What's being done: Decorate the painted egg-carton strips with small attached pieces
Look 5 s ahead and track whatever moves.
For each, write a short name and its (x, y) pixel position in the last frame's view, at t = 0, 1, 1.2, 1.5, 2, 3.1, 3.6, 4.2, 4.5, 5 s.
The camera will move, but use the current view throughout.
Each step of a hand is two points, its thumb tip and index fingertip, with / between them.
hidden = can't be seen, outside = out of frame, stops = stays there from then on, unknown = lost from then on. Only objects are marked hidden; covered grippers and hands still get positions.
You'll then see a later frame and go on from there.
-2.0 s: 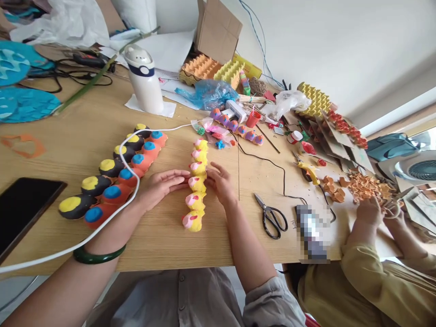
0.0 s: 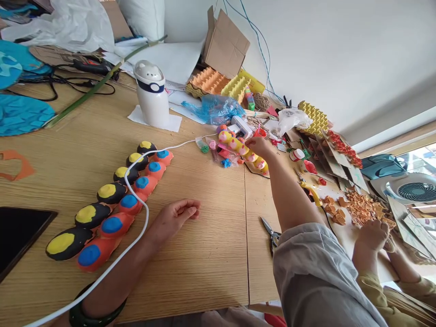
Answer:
black egg-carton strip with yellow dots: (109, 193) (109, 193) (109, 193) (109, 193) (109, 193) (109, 188) (111, 184) (128, 194) (168, 212) (189, 218)
orange egg-carton strip with blue dots: (131, 203) (131, 203) (131, 203) (131, 203) (131, 203) (129, 204) (129, 202) (144, 210) (185, 222) (207, 223)
left hand: (201, 208)/(199, 206) (201, 207)/(200, 205) (201, 208)/(200, 205) (200, 208)/(199, 205) (200, 206)/(200, 205) (141, 193)/(133, 171) (151, 196)/(149, 170) (159, 197)/(157, 184) (195, 205)/(188, 197) (200, 206)/(199, 188)
right hand: (250, 148)/(245, 146) (249, 160)/(252, 153) (253, 157)/(254, 152) (253, 159)/(253, 161) (259, 157)/(257, 150) (200, 212)/(190, 211) (199, 212)/(190, 212) (199, 213)/(189, 213) (209, 206)/(201, 202) (216, 199)/(211, 197)

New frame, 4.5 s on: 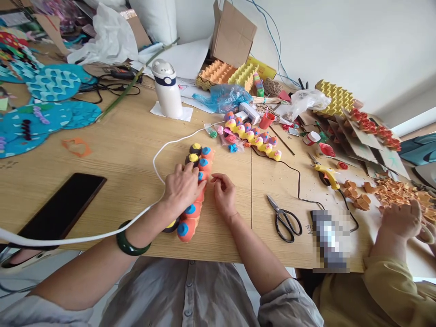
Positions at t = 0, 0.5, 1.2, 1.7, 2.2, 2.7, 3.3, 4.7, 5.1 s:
black egg-carton strip with yellow dots: (183, 184) (200, 190) (198, 189) (198, 186) stops
orange egg-carton strip with blue dots: (197, 193) (215, 195) (214, 192) stops
small clear bag of black clay: hidden hidden hidden hidden hidden hidden (228, 134) (238, 136) (211, 162)
left hand: (204, 178)/(199, 173) (208, 179)/(208, 165) (208, 186)/(208, 166) (202, 164)/(203, 155) (193, 158)/(196, 157) (194, 160)/(197, 160) (194, 162)/(198, 161) (193, 158)/(196, 154) (200, 163)/(202, 168)
right hand: (217, 180)/(210, 177) (223, 175)/(219, 174) (220, 175)/(217, 172) (228, 173)/(222, 171) (235, 170)/(231, 167) (239, 147)/(234, 146) (226, 136)/(229, 138) (245, 144)/(242, 146) (223, 166)/(222, 170)

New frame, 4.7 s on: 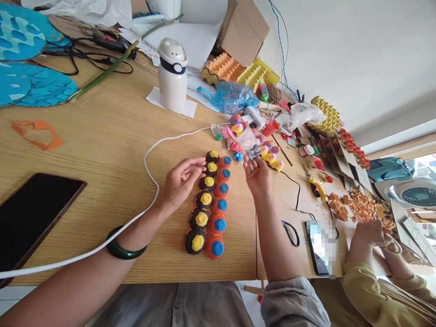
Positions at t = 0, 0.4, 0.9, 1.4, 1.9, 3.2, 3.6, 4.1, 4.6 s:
small clear bag of black clay: (250, 145) (223, 173) (222, 180) (227, 181) (217, 177) (224, 185) (223, 187) (221, 188) (220, 191)
left hand: (205, 168)/(206, 161) (214, 174)/(212, 178) (211, 173)/(213, 175) (220, 184)/(217, 186) (219, 192)/(221, 193) (214, 190)/(223, 185) (215, 187)/(222, 187) stops
right hand: (256, 155)/(252, 156) (238, 180)/(233, 182) (232, 182)/(230, 186) (237, 182)/(239, 176) (224, 193)/(220, 192) (222, 192)/(222, 193) (223, 189)/(227, 188) (224, 188)/(223, 183) (223, 187)/(222, 190)

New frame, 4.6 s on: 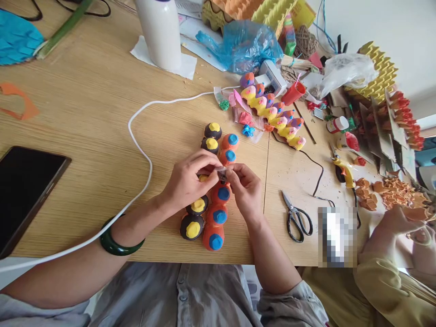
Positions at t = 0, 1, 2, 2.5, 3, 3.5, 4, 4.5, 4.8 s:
small clear bag of black clay: (222, 173) (222, 175) (220, 169) (225, 170) (224, 174) (222, 174) (225, 173) (227, 172) (220, 161)
left hand: (217, 168)/(221, 169) (218, 174)/(222, 156) (220, 178)/(223, 159) (223, 169)/(222, 165) (220, 172)/(222, 171) (220, 177)/(219, 176) (222, 176)/(221, 174) (226, 174)/(223, 172) (220, 166)/(212, 165)
right hand: (225, 168)/(224, 172) (230, 170)/(227, 173) (221, 173)/(224, 172) (226, 171)/(226, 172) (227, 171)/(228, 172) (226, 170)/(226, 171) (230, 168)/(230, 169) (236, 166)/(233, 165) (235, 177)/(238, 164)

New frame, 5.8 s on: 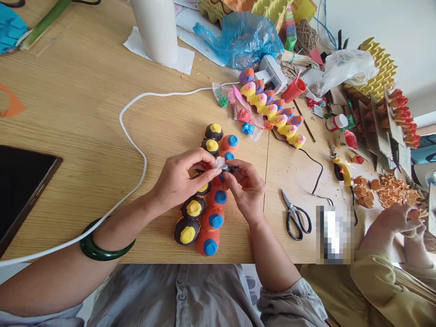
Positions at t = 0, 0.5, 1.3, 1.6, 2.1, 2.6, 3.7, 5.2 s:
small clear bag of black clay: (222, 165) (222, 167) (216, 158) (219, 163) (217, 158) (217, 159) (223, 174) (222, 179)
small piece of black clay: hidden hidden (239, 166) (241, 174) (244, 155) (252, 170) (241, 175) hidden
left hand: (222, 169)/(216, 169) (222, 173)/(216, 174) (221, 162)/(210, 161) (222, 168)/(213, 167) (219, 164)/(210, 163) (220, 165)/(212, 163) (226, 174)/(218, 171) (227, 183)/(214, 175)
right hand: (222, 174)/(227, 164) (230, 169)/(230, 168) (225, 172)/(234, 155) (228, 171)/(227, 169) (250, 159)/(245, 153) (256, 155)/(246, 170) (220, 183)/(230, 177) (232, 173)/(229, 164)

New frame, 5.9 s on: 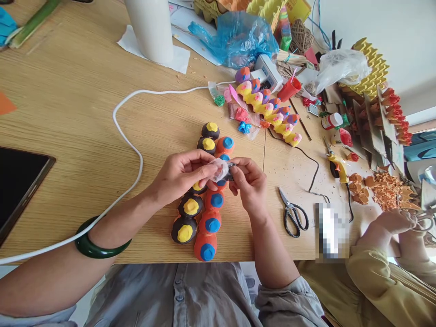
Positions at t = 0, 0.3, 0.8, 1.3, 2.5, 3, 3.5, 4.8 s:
small clear bag of black clay: (221, 170) (217, 164) (217, 166) (219, 166) (218, 190) (228, 155) (244, 106) (244, 106)
small piece of black clay: hidden hidden (243, 176) hidden (241, 173) hidden hidden (228, 162)
left hand: (220, 168)/(217, 168) (207, 152)/(204, 155) (212, 162)/(211, 160) (216, 164)/(213, 170) (218, 175)/(205, 187) (211, 157)/(208, 175) (212, 160)/(211, 170) (218, 169)/(226, 152)
right hand: (230, 167)/(227, 165) (235, 161)/(235, 162) (230, 166)/(231, 164) (228, 164)/(229, 169) (219, 167)/(223, 181) (244, 138)/(242, 155) (259, 119)/(258, 126) (232, 160)/(228, 156)

